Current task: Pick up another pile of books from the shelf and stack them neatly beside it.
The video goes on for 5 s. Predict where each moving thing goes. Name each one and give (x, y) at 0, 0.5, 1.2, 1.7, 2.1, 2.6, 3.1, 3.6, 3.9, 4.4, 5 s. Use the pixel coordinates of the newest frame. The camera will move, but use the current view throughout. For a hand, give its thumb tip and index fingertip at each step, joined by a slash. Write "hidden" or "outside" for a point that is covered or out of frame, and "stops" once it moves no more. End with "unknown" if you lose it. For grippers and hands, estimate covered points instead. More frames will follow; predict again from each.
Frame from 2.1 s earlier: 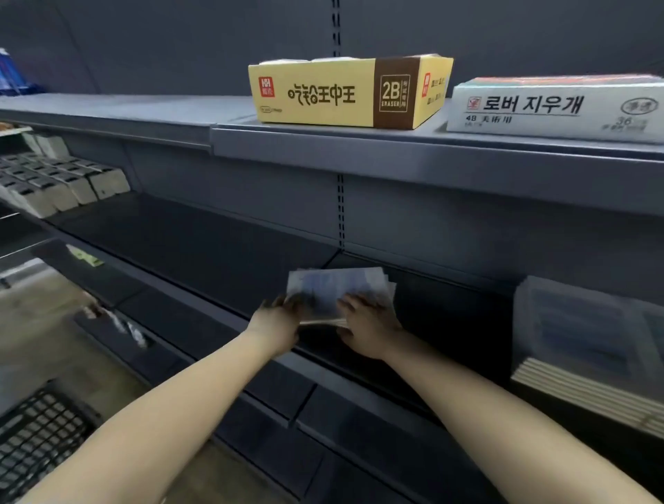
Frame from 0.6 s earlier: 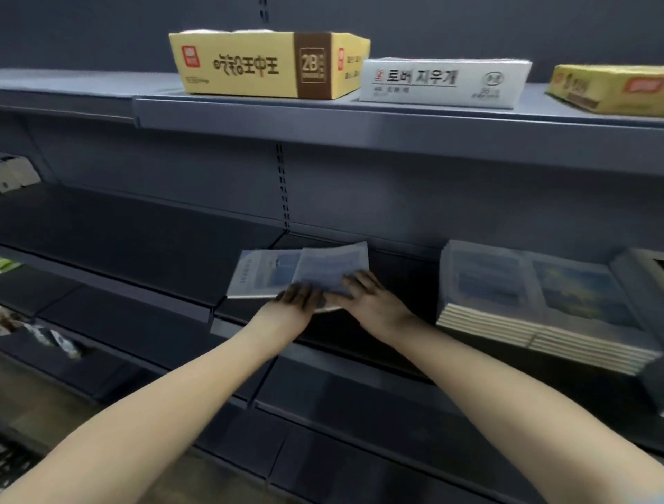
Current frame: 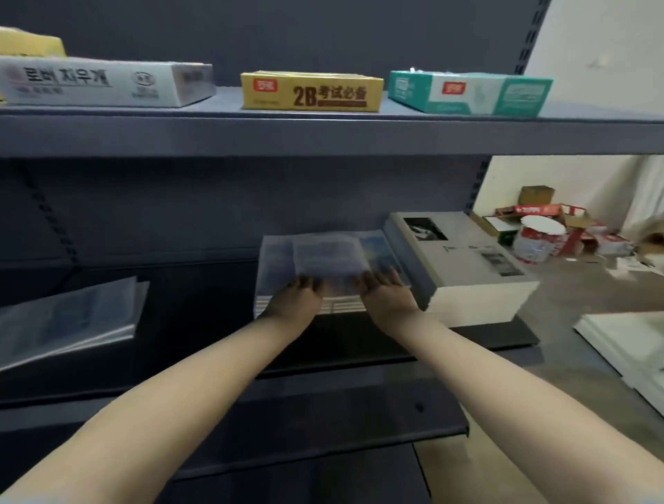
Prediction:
blue-grey notebook with plastic cover: (330, 265) (361, 256) (364, 255) stops
blue-grey notebook with boat picture: (62, 321) (62, 321) (62, 321) (62, 321) (62, 321) (85, 319) (88, 315) (95, 325) (118, 332) (144, 332) (248, 258)
left hand: (313, 295)/(321, 272) (350, 285)/(362, 262) (315, 301)/(308, 268) (166, 323)/(162, 288) (51, 348)/(49, 309) outside/(11, 337) outside/(0, 332) (4, 381)/(23, 344) (76, 389)/(72, 358) (174, 400)/(161, 386) (206, 319)/(220, 278)
right hand: (367, 292)/(353, 270) (402, 285)/(399, 261) (367, 290)/(364, 264) (210, 298)/(206, 274) (120, 309)/(120, 288) (33, 366)/(45, 332) (40, 344)/(39, 334) (71, 363)/(81, 358) (128, 367)/(112, 349) (175, 369)/(172, 357) (292, 301)/(273, 291)

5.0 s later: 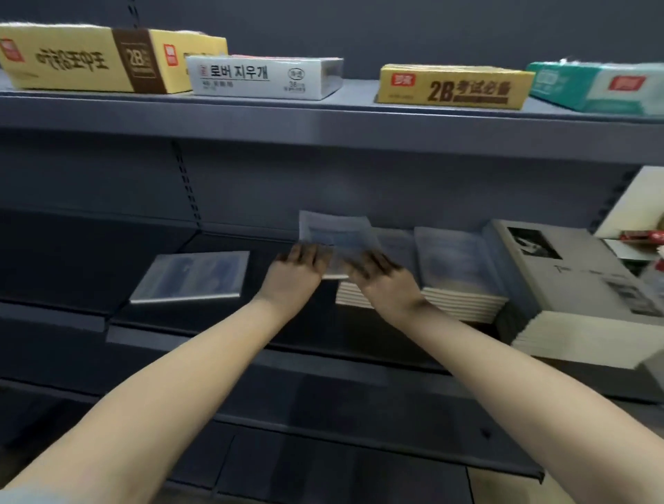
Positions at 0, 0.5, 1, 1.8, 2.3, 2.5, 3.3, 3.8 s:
blue-grey notebook with boat picture: (338, 244) (383, 260) (382, 253) stops
blue-grey notebook with cloud picture: (193, 276) (193, 276) (193, 276) (193, 276) (193, 276) (204, 273) (207, 279) (211, 303)
left hand: (297, 294)/(313, 259) (377, 296)/(363, 257) (385, 284)/(367, 247) (303, 296)/(289, 243) (195, 296)/(191, 261) (185, 293)/(186, 263) (173, 290)/(179, 282) (205, 326)/(189, 325)
right hand: (376, 293)/(358, 279) (408, 304)/(391, 272) (406, 292)/(393, 259) (302, 299)/(288, 265) (208, 289)/(214, 259) (184, 298)/(198, 272) (210, 292)/(192, 275) (211, 357)/(210, 319)

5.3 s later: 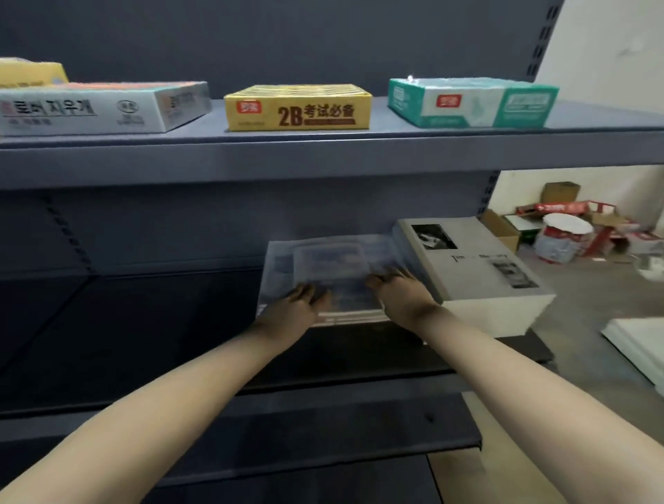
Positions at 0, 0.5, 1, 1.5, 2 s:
blue-grey notebook with cloud picture: (337, 277) (371, 263) stops
left hand: (306, 309)/(327, 282) (373, 295)/(365, 269) (372, 302)/(358, 292) (376, 293)/(369, 267) (382, 297)/(372, 264)
right hand: (382, 290)/(364, 273) (419, 285)/(406, 272) (416, 278)/(408, 266) (408, 294)/(404, 271) (413, 289)/(406, 285)

